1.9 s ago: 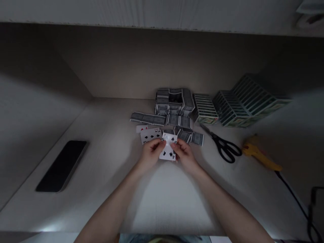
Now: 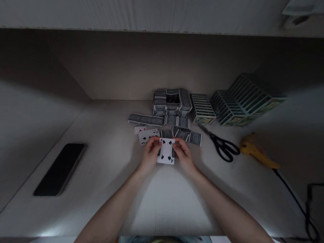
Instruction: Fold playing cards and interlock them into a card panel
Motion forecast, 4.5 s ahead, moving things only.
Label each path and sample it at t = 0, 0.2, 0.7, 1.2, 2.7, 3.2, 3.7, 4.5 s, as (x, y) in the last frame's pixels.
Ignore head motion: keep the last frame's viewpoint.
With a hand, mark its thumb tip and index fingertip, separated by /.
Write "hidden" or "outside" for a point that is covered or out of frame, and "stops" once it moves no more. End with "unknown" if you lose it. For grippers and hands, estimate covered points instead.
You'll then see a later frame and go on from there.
four of spades playing card: (167, 151) (167, 151) (168, 153) (169, 154) (163, 153) (163, 156) (160, 152) (162, 151)
folded spade playing card: (173, 152) (173, 153) hidden hidden (167, 157) (165, 156) (164, 155) hidden
right hand: (173, 145)/(172, 143) (174, 144)/(172, 143) (173, 145)/(171, 144) (174, 146)/(171, 145) (169, 146)/(168, 149) (166, 150)/(167, 152) (170, 144)/(165, 150) (167, 151)/(164, 149)

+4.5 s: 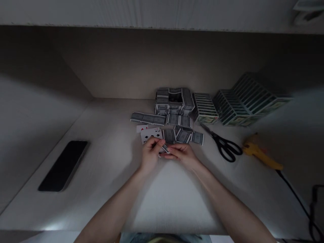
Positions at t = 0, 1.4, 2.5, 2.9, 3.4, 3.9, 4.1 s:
four of spades playing card: (164, 149) (166, 149) (167, 147) (167, 150) (169, 146) (170, 155) (172, 157)
left hand: (164, 141)/(163, 146) (167, 145)/(166, 148) (167, 145)/(168, 145) (170, 149)/(171, 149) (168, 143)/(166, 145) (167, 143)/(169, 145) (167, 146)/(170, 145)
right hand: (169, 149)/(166, 148) (169, 147)/(168, 149) (171, 146)/(171, 144) (174, 147)/(174, 147) (170, 148)/(172, 145) (172, 147)/(171, 146) (172, 148)/(171, 149)

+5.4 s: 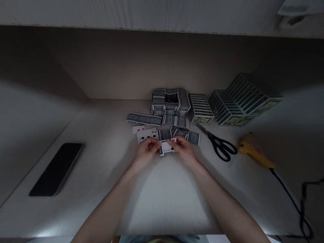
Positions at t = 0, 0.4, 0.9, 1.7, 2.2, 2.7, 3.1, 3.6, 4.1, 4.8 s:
four of spades playing card: (168, 146) (169, 147) (169, 140) (167, 143) (164, 149) (162, 149) (161, 151) (161, 152) (162, 153) (163, 157)
folded spade playing card: (169, 153) (171, 152) (163, 141) hidden hidden hidden hidden hidden hidden hidden
left hand: (162, 142)/(159, 145) (165, 146)/(163, 149) (167, 148)/(163, 153) (167, 149)/(163, 143) (158, 145)/(159, 146) (159, 143)/(158, 142) (158, 144)/(158, 143) (158, 143)/(159, 144) (160, 142)/(160, 145) (163, 145)/(163, 145)
right hand: (169, 141)/(171, 142) (171, 141)/(172, 140) (172, 139)/(171, 138) (172, 139)/(171, 139) (168, 145)/(170, 145) (167, 145)/(167, 143) (167, 147)/(167, 145) (168, 147)/(168, 146) (169, 148)/(169, 148) (167, 147)/(161, 157)

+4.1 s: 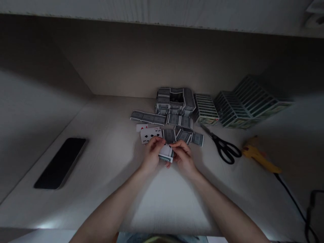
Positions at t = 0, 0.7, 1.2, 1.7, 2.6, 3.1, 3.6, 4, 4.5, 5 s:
left hand: (165, 141)/(164, 144) (168, 145)/(167, 144) (170, 145)/(170, 147) (166, 142)/(168, 147) (167, 148)/(170, 149) (165, 143)/(167, 143) (167, 147)/(168, 143) (167, 147)/(169, 144) (165, 142)/(166, 141) (163, 142)/(166, 142)
right hand: (174, 148)/(173, 148) (171, 146)/(165, 156) (169, 148)/(164, 152) (167, 151)/(163, 155) (167, 150)/(164, 157) (169, 151)/(163, 154) (172, 147)/(167, 146) (171, 146)/(168, 146) (173, 147)/(168, 146) (172, 144)/(170, 144)

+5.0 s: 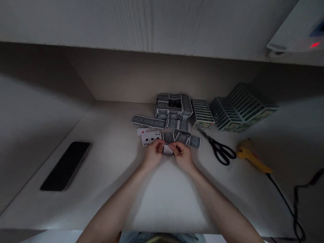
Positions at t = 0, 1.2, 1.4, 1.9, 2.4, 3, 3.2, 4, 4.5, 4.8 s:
four of spades playing card: (168, 150) (169, 150) (167, 151) (168, 151) (169, 152) (170, 153) (171, 153) (170, 153) (169, 157) (168, 158)
left hand: (163, 144)/(165, 144) (165, 144)/(165, 146) (163, 143)/(163, 146) (166, 144)/(164, 147) (166, 145)/(164, 148) (168, 147)/(167, 152) (168, 149)/(167, 152) (168, 146)/(167, 152) (167, 146)/(167, 151) (165, 144)/(167, 151)
right hand: (171, 146)/(169, 147) (171, 146)/(171, 147) (169, 147)/(170, 149) (171, 145)/(170, 147) (170, 145)/(173, 152) (170, 145)/(171, 153) (171, 144)/(170, 152) (173, 146)/(172, 153) (170, 150)/(169, 155) (169, 154)/(171, 161)

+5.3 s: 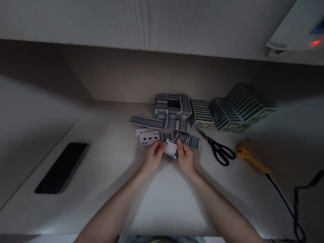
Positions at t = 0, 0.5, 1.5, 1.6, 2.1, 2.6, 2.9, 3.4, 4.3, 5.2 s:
four of spades playing card: (171, 148) (169, 146) (167, 150) (167, 150) (168, 151) (158, 142) (160, 144) (163, 139) (165, 145) (167, 149)
folded spade playing card: hidden hidden hidden hidden (171, 153) (172, 147) (177, 151) (178, 145) (175, 146) (171, 149)
left hand: (165, 144)/(165, 150) (165, 146)/(163, 143) (163, 144)/(165, 142) (163, 144)/(164, 143) (163, 147)/(169, 143) (154, 140)/(154, 136) (156, 140)/(155, 136) (158, 142)/(156, 134) (171, 154)/(167, 151) (168, 156)/(167, 155)
right hand: (178, 143)/(177, 152) (170, 147)/(170, 143) (171, 146)/(168, 146) (171, 145)/(169, 147) (169, 148)/(168, 148) (175, 142)/(170, 144) (181, 144)/(167, 149) (184, 141)/(172, 139) (177, 143)/(170, 140) (169, 147)/(166, 145)

